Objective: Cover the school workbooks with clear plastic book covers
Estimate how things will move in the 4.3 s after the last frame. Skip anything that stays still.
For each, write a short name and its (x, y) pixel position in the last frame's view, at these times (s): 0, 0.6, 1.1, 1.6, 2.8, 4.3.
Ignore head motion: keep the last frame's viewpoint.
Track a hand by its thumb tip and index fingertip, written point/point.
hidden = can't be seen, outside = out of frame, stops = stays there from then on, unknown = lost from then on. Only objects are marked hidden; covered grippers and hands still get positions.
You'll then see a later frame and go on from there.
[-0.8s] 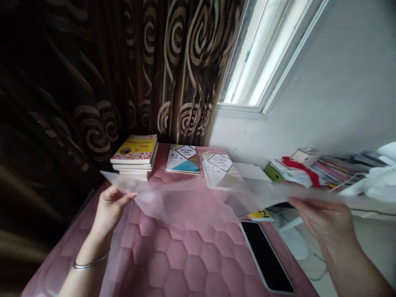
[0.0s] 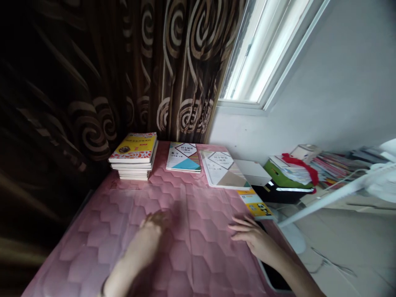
clear plastic book cover: (193, 235) (184, 222) stops
teal and white math workbook: (184, 158) (184, 158) (181, 155) (180, 155) (198, 223) (215, 233)
left hand: (159, 231)/(172, 224) (205, 253)/(202, 220) (206, 248)/(202, 220) (205, 246)/(202, 221) (166, 220)/(169, 214) (187, 236)/(189, 216)
right hand: (247, 238)/(231, 242) (195, 169)/(195, 168) (193, 169)/(188, 165) (191, 166)/(188, 167) unknown

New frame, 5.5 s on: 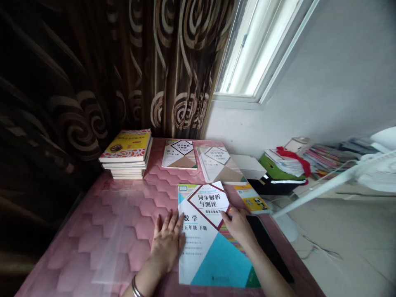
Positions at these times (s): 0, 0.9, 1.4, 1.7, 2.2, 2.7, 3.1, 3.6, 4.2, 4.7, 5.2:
clear plastic book cover: (170, 235) (174, 234) (175, 205) (175, 200) (168, 203) (175, 187) (180, 194) (179, 195) (178, 195) (177, 177) (179, 183)
teal and white math workbook: (210, 231) (218, 236) (193, 256) (188, 250) (185, 255) (188, 246) (191, 241) (188, 241) (189, 244) (189, 236) (188, 242)
left hand: (181, 233)/(184, 215) (185, 235)/(190, 217) (185, 224)/(190, 208) (185, 225)/(189, 209) (188, 233)/(190, 215) (190, 221)/(194, 207) (174, 203)/(180, 191) (150, 196)/(150, 191) stops
right hand: (223, 210)/(225, 209) (234, 225)/(228, 223) unknown

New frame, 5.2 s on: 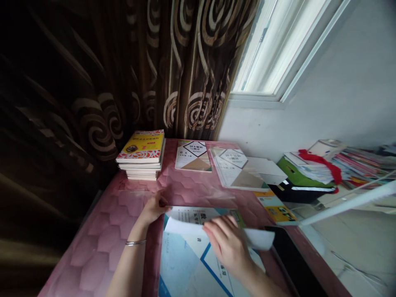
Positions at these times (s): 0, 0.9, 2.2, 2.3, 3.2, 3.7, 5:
clear plastic book cover: (197, 187) (198, 199) (198, 199) (198, 199) (198, 190) stops
right hand: (208, 225)/(204, 227) (232, 244)/(228, 230) (199, 285)/(193, 276) (197, 288)/(196, 287) (201, 204)/(186, 198) (204, 204)/(188, 196) (195, 202)/(195, 203)

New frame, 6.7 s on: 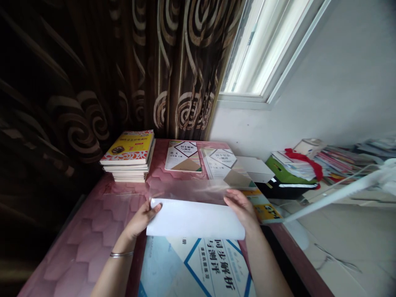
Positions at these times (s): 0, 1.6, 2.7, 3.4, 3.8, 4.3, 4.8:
clear plastic book cover: (193, 192) (191, 186) (190, 183) (188, 181) (188, 183) (192, 184) (190, 188)
teal and white math workbook: (195, 252) (194, 246) stops
left hand: (162, 205)/(164, 199) (160, 199)/(158, 198) (158, 197)/(156, 196) (156, 197)/(154, 198) (157, 198)/(155, 198) (158, 199)/(156, 199) (158, 199)/(155, 187)

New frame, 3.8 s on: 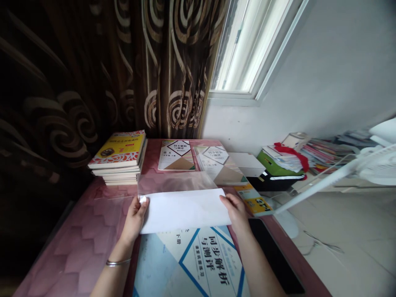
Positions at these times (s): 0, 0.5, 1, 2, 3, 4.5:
left hand: (149, 200)/(147, 201) (150, 201)/(148, 201) (150, 201)/(147, 189) (146, 202)/(147, 203) (149, 199)/(146, 203) (147, 200)/(147, 200)
right hand: (220, 196)/(223, 203) (224, 197)/(223, 195) unknown

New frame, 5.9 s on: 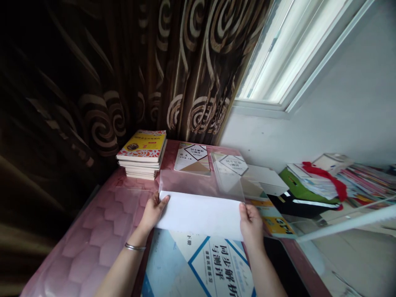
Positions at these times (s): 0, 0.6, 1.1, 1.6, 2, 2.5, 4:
clear plastic book cover: (201, 185) (202, 188) (208, 195) (210, 196) (207, 195) stops
left hand: (169, 197)/(166, 199) (178, 176)/(176, 167) (228, 195)/(218, 189) (223, 193)/(213, 184) (223, 203)/(217, 191) (219, 204)/(218, 193) (228, 186)/(220, 185)
right hand: (241, 204)/(239, 211) (241, 204)/(238, 209) (240, 204)/(239, 210) (237, 204)/(237, 206) (240, 204)/(238, 206) (237, 208)/(239, 211) (237, 206)/(235, 202)

